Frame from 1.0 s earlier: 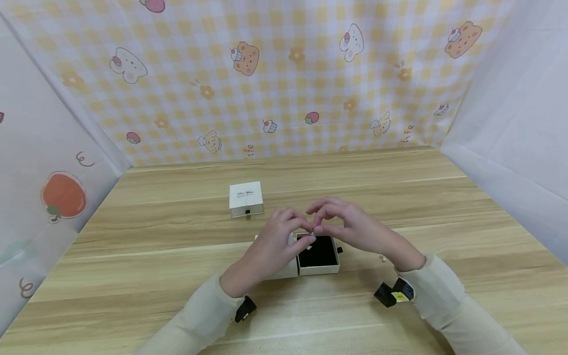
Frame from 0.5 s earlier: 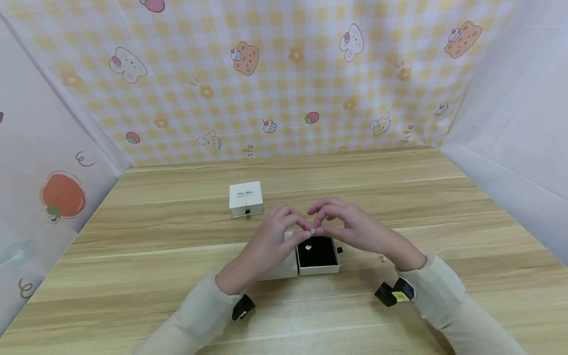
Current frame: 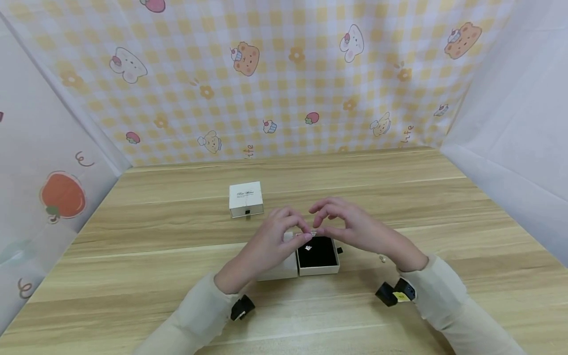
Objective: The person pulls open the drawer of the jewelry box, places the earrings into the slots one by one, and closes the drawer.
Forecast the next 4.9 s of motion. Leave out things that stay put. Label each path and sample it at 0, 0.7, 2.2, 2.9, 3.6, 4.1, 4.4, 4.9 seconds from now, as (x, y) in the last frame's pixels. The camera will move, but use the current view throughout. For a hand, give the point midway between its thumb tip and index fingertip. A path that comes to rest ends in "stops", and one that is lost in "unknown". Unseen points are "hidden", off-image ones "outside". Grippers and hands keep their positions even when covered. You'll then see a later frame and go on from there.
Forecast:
small white earring: (313, 234) (312, 233) (317, 240) (319, 244) stops
left hand: (308, 239) (305, 239) (302, 252) stops
right hand: (313, 232) (312, 235) (319, 242) (321, 245) stops

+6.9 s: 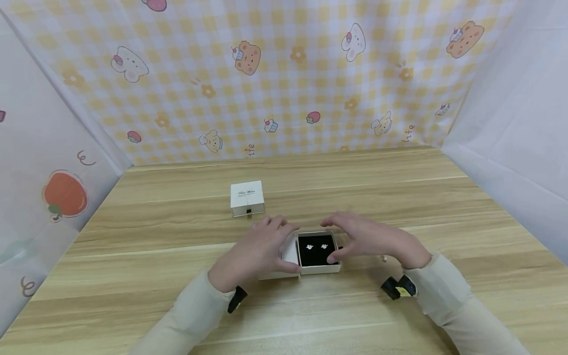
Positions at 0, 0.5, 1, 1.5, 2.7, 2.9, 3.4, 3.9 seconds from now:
left hand: (298, 249) (287, 253) (280, 254) stops
right hand: (321, 242) (328, 249) (329, 252) (329, 252) (323, 252) (322, 252) (319, 252) (313, 251)

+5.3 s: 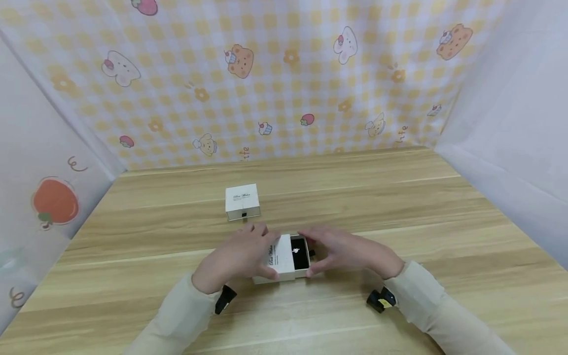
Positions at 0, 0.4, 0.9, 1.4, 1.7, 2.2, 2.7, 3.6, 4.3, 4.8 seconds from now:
right hand: (299, 254) (297, 254) (294, 254) (291, 253) (291, 254) (298, 258) (298, 260) (291, 260) stops

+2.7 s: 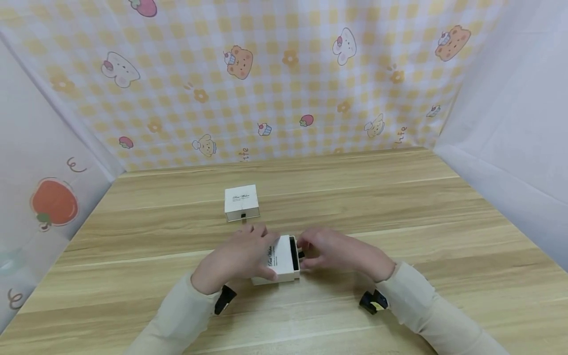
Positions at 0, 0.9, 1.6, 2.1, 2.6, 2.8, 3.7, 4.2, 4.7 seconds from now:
white jewelry box with drawer: (279, 257) (277, 258) (277, 258) (276, 258) (277, 258) (277, 258) (275, 258) (278, 257) (286, 245)
left hand: (274, 261) (274, 262) (274, 261) (275, 262) (274, 261) (274, 261) (263, 270) (268, 264) (270, 243)
right hand: (297, 260) (290, 261) (289, 262) (290, 263) (290, 261) (291, 254) (283, 250) (289, 249) (301, 250)

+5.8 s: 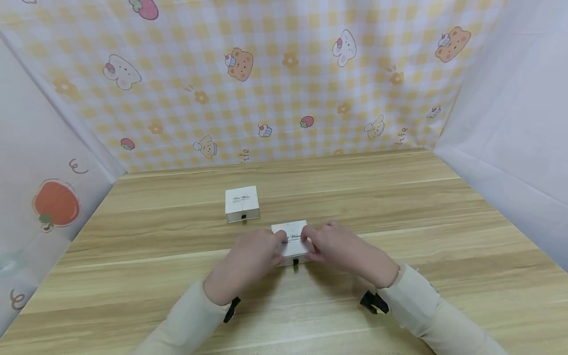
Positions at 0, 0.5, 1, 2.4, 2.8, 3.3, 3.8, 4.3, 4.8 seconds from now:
white jewelry box with drawer: (292, 241) (296, 237) (300, 226) (306, 205) stops
left hand: (279, 255) (281, 254) (286, 242) (296, 215) (295, 213) (293, 207) (271, 189) (225, 183) (220, 200)
right hand: (303, 253) (307, 252) (310, 239) (316, 213) (316, 210) (311, 207) (286, 214) (253, 209) (247, 209)

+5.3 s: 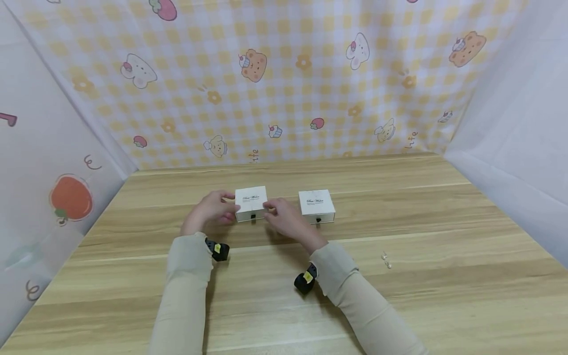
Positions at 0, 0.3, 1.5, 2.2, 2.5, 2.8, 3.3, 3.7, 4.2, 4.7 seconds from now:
white jewelry box with drawer: (251, 203) (251, 203) (260, 216) (275, 230) (281, 236) (284, 239) (287, 242) (287, 249) (290, 255) (291, 256)
left hand: (233, 204) (233, 204) (241, 211) (257, 227) (262, 232) (266, 236) (269, 244) (260, 257) (264, 274) (266, 276)
right hand: (259, 211) (259, 211) (270, 227) (288, 242) (296, 248) (300, 251) (305, 247) (308, 241) (304, 238) (302, 238)

